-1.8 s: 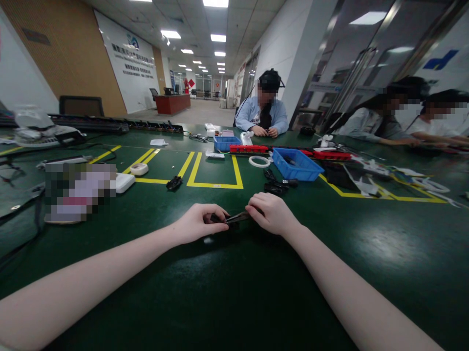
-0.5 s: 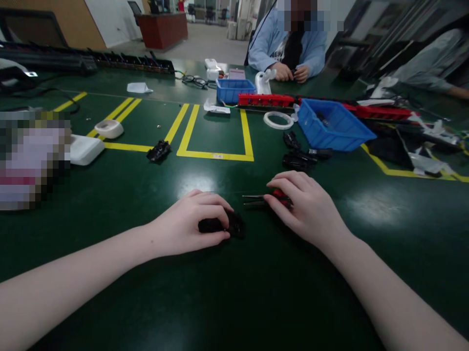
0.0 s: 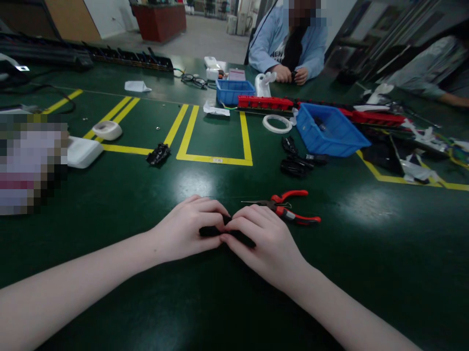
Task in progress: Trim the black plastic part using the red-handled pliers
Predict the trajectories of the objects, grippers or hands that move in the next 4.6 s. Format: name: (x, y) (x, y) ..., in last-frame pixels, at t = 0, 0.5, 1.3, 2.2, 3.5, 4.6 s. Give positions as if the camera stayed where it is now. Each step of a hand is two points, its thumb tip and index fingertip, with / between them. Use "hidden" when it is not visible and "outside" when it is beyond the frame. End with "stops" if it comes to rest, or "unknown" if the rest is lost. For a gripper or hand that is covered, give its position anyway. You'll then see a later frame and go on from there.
left hand: (224, 232)/(222, 234) (225, 230)/(224, 229) (225, 237)/(225, 233) (226, 239)/(228, 233) stops
right hand: (225, 231)/(226, 230) (227, 231)/(226, 232) (230, 230)/(231, 231) (231, 232)/(231, 230) (239, 232)/(234, 234) (260, 220)/(256, 210)

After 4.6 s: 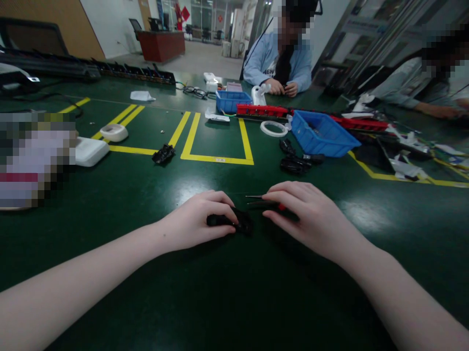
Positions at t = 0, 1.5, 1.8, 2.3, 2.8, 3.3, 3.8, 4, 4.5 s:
red-handled needle-nose pliers: (278, 204) (291, 210) (288, 216) (281, 231) (281, 230) (280, 231) (282, 230) (280, 230) (285, 231)
small black plastic part: (229, 220) (226, 211) (226, 213) stops
left hand: (234, 228)/(239, 227) (228, 215)/(234, 215) (228, 216)/(234, 217) (230, 216)/(234, 218) (229, 217)/(234, 218) (230, 219)/(234, 218) (229, 222)/(236, 219) (228, 222)/(235, 219) (230, 225)/(236, 222)
right hand: (267, 211)/(262, 203) (292, 227)/(294, 202) (294, 231)/(291, 206) (293, 246)/(288, 213) (290, 246)/(288, 212) (289, 249)/(286, 214) (292, 247)/(289, 214) (290, 247)/(287, 214) (297, 243)/(292, 212)

